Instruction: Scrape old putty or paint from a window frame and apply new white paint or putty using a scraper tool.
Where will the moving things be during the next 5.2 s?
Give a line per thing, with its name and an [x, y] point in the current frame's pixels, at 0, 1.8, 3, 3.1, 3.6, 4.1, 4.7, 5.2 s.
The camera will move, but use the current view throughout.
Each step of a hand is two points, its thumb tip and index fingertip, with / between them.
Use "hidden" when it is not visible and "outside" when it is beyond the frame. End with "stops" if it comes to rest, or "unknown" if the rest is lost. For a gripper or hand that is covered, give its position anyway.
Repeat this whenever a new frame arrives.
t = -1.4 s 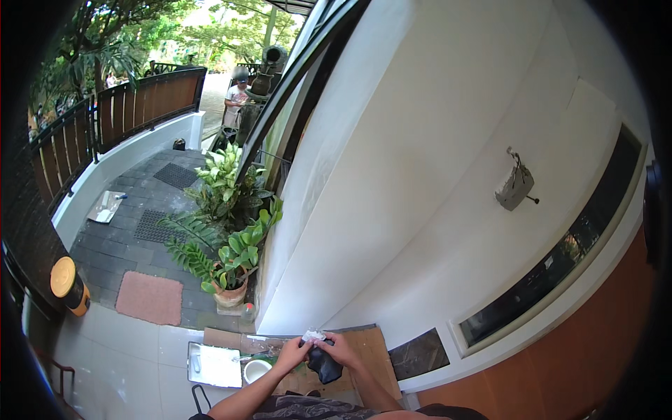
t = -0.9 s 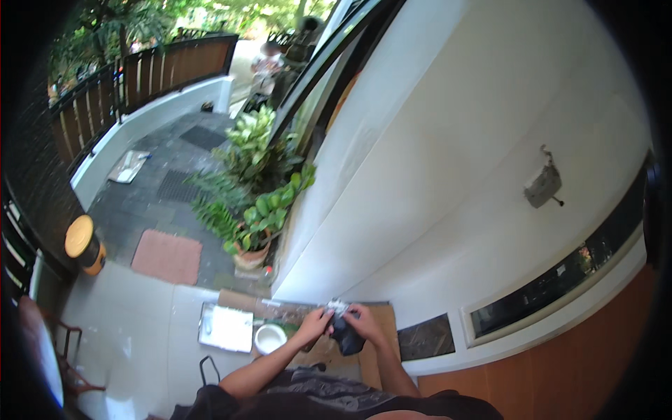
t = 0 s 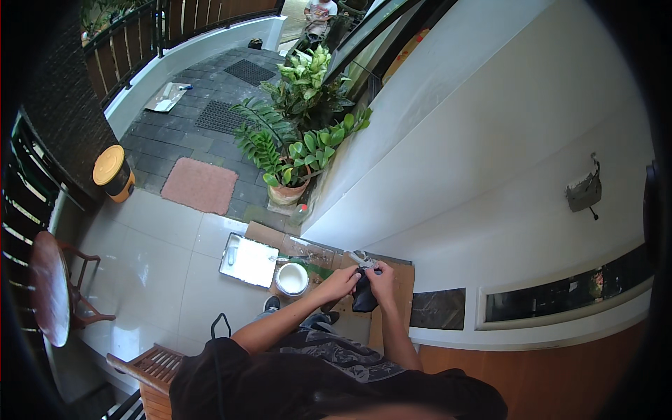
metal scraper with grey-blue handle: [360, 265] [227, 247] [474, 73] [485, 71] [501, 78] [510, 72] [536, 49] [562, 28]
dark grey cloth: [363, 294] [241, 251] [216, 111] [222, 109] [239, 93] [244, 101] [245, 106] [244, 109]
left hand: [360, 273]/[357, 278] [228, 218]/[237, 233] [223, 93]/[232, 101] [230, 91]/[238, 99] [250, 80]/[255, 87] [256, 88]/[261, 95] [258, 93]/[263, 99] [257, 98]/[259, 104]
right hand: [369, 268]/[373, 270] [253, 235]/[253, 232] [459, 80]/[483, 75] [469, 75]/[493, 72] [486, 81]/[509, 80] [494, 75]/[517, 73] [521, 53]/[542, 52] [550, 31]/[570, 32]

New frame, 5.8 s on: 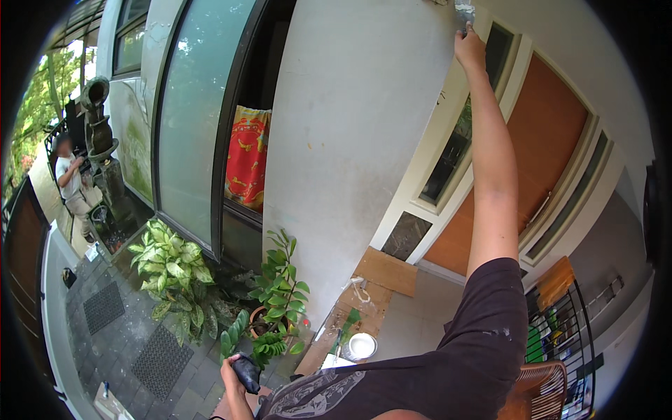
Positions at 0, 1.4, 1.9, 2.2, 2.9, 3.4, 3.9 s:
metal scraper with grey-blue handle: [464, 21] outside [469, 0] outside outside outside [471, 24]
dark grey cloth: [247, 374] [244, 398] [251, 386] [254, 368] [256, 353] [262, 347] [274, 348]
left hand: [228, 358]/[237, 355] [216, 384]/[227, 381] [219, 364]/[231, 366] [226, 350]/[239, 354] [244, 348]/[255, 351] [248, 337]/[259, 344] [262, 331]/[271, 332]
right hand: [458, 30]/[467, 21] [460, 6]/outside [465, 8]/[471, 3] [459, 4]/outside outside outside [468, 33]/[475, 24]

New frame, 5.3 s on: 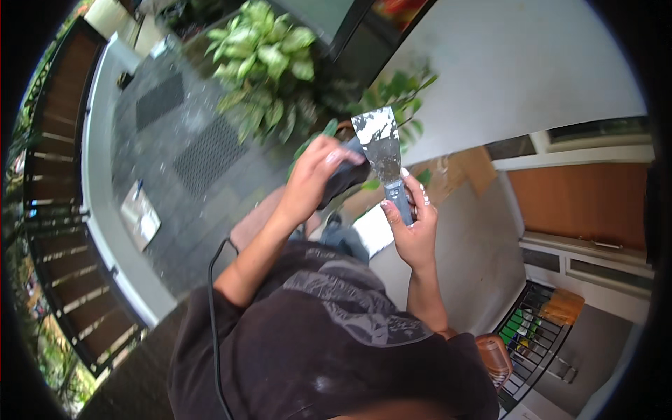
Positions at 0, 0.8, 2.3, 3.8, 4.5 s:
metal scraper with grey-blue handle: [390, 173] [282, 205] [282, 222] [373, 317] [353, 333]
dark grey cloth: [342, 176] hidden hidden hidden [379, 335]
left hand: [336, 155]/[353, 161] [271, 176]/[274, 188] [283, 210]/[283, 214] [382, 289]/[381, 290] [368, 312]/[372, 317]
right hand: [383, 204]/[399, 175] [314, 175]/[316, 184] [299, 213]/[296, 203] [405, 292]/[407, 295] [385, 328]/[391, 318]

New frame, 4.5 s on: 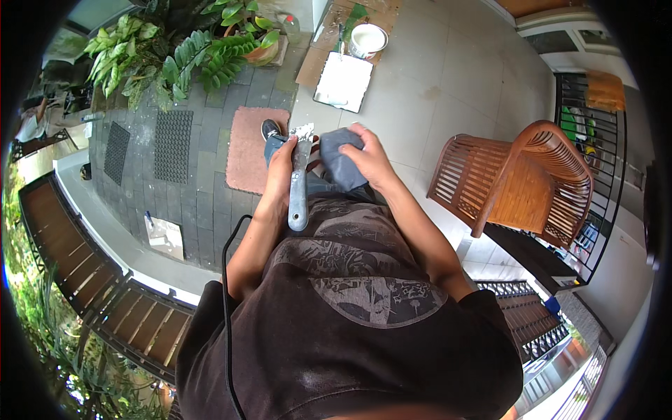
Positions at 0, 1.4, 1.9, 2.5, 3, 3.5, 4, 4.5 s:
metal scraper with grey-blue handle: [300, 173] [307, 95] [357, 119] [424, 169] [434, 173] [422, 144] [340, 72] [280, 17]
dark grey cloth: [342, 159] [344, 92] [401, 138] [457, 190] [463, 189] [445, 155] [374, 60] outside
left hand: [295, 136]/[311, 140] [313, 89]/[319, 78] [357, 138]/[353, 117] [424, 187]/[425, 155] [437, 190]/[431, 167] [423, 165]/[413, 141] [347, 66]/[340, 55] outside/[289, 0]
right hand: [342, 145]/[343, 129] [329, 75]/[341, 75] [378, 113]/[390, 101] [449, 165]/[459, 160] [453, 167]/[464, 162] [434, 138]/[440, 132] [355, 45]/[361, 39] outside

